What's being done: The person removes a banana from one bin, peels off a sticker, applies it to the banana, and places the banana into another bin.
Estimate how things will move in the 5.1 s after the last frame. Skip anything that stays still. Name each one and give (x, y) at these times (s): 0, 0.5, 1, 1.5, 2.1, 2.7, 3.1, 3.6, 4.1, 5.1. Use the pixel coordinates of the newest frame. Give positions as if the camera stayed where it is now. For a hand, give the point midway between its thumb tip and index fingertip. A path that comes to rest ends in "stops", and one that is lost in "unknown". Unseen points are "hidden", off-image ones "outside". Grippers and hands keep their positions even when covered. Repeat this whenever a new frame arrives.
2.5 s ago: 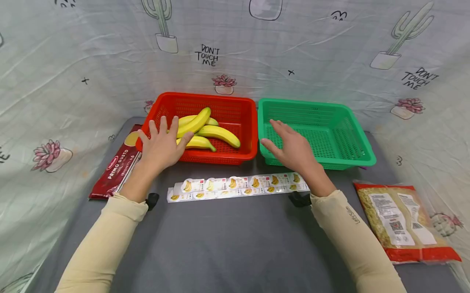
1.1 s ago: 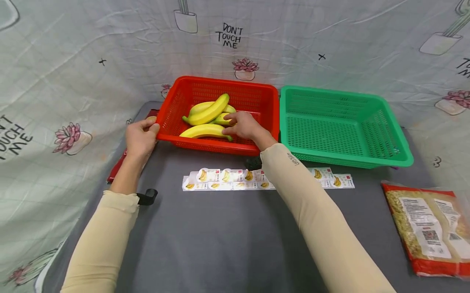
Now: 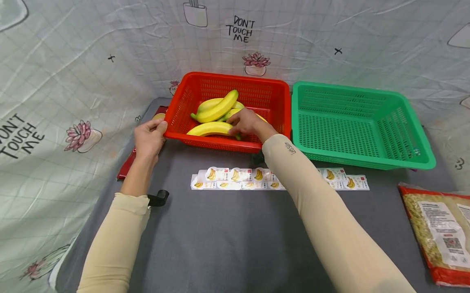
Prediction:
yellow banana: (212, 128) (216, 125) (223, 111) (256, 137) (273, 194) (273, 199) (272, 199) (271, 198) stops
white strip of banana stickers: (264, 174) (264, 174) (264, 174) (264, 174) (264, 174) (264, 174) (264, 174) (264, 174) (274, 174) (276, 171)
white banana label sticker: (217, 174) (217, 174) (217, 174) (217, 174) (217, 174) (217, 174) (217, 174) (217, 174) (219, 173) (223, 166)
left hand: (164, 120) (163, 120) (164, 120) (164, 120) (164, 119) (165, 119) (145, 123) (204, 167) (206, 174) (210, 166)
right hand: (225, 128) (229, 125) (241, 111) (280, 139) (293, 197) (292, 202) (292, 202) (292, 202) (291, 202) (252, 167)

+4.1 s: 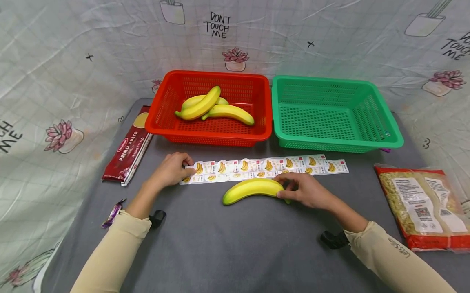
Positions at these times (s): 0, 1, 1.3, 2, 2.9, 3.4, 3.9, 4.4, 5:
white strip of banana stickers: (257, 164) (257, 161) (257, 160) (255, 166) (255, 166) (255, 165) (258, 165) (267, 166) (267, 166)
white banana label sticker: (205, 168) (207, 159) (206, 159) (205, 162) (206, 162) (206, 162) (210, 163) (217, 165) (225, 167)
left hand: (191, 168) (194, 160) (193, 161) (193, 163) (192, 161) (191, 161) (189, 163) (194, 153) (219, 166)
right hand: (274, 189) (234, 157) (211, 155) (210, 159) (211, 158) (212, 159) (217, 160) (224, 164) (231, 166)

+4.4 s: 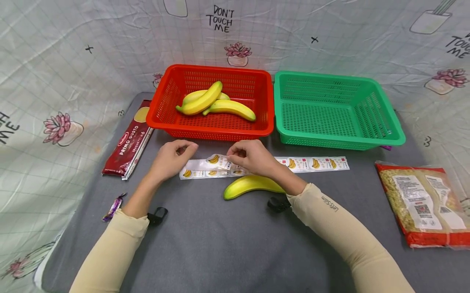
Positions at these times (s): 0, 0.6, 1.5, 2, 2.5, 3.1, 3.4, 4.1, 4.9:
white banana label sticker: (219, 161) (227, 163) (250, 174) (257, 179) stops
left hand: (195, 148) (221, 162) (244, 174) (251, 182) (251, 176) (251, 181) stops
right hand: (226, 160) (233, 162) (262, 180) (268, 184) (266, 181) (265, 179) (265, 178) (261, 180) (315, 135)

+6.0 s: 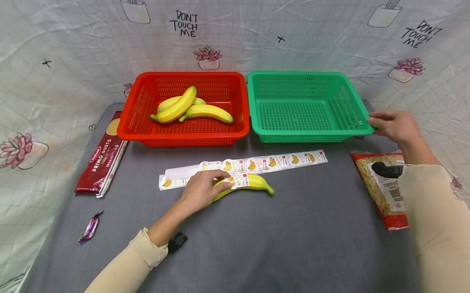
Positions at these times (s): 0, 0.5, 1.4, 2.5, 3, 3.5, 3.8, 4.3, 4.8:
yellow banana: (243, 181) (254, 162) (311, 110) (309, 127) (295, 129) stops
white banana label sticker: (237, 180) (250, 160) (307, 107) (308, 126) (297, 128) stops
left hand: (230, 182) (240, 162) (298, 107) (300, 118) (241, 79) unknown
right hand: (367, 117) (367, 117) (371, 116) (369, 115) (364, 118) (360, 119) (358, 120) (342, 90) (228, 67)

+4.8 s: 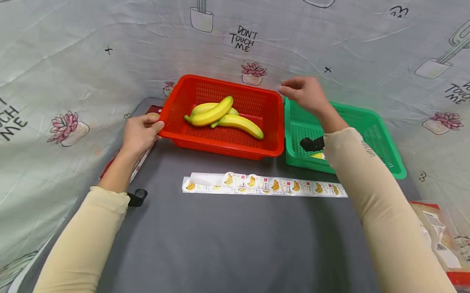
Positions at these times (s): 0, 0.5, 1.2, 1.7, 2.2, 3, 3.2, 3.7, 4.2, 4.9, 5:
yellow banana: (239, 122) (239, 122) (239, 124) (239, 124) (241, 119) (266, 120) (272, 139) (272, 201) (271, 211) stops
left hand: (161, 120) (159, 120) (159, 119) (159, 119) (160, 119) (160, 119) (161, 118) (162, 118) (161, 118) (186, 139) (201, 153)
right hand: (279, 87) (241, 107) (240, 120) (240, 119) (242, 116) (271, 119) (278, 138) (277, 199) (273, 209) stops

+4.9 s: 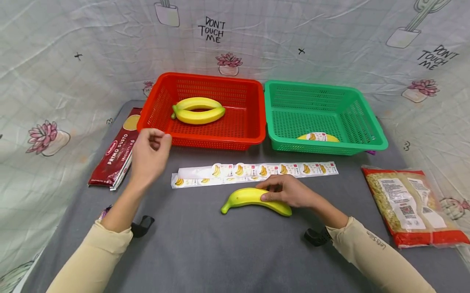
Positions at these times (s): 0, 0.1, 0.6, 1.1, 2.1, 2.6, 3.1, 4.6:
white banana label sticker: (222, 170) (222, 170) (222, 170) (222, 170) (226, 169) (228, 171) (230, 171) (232, 167)
left hand: (164, 137) (181, 149) (206, 166) (206, 168) (209, 167) (211, 169) (213, 169) (208, 162)
right hand: (257, 195) (257, 195) (257, 195) (257, 195) (251, 168) (234, 166) (235, 168) (239, 166)

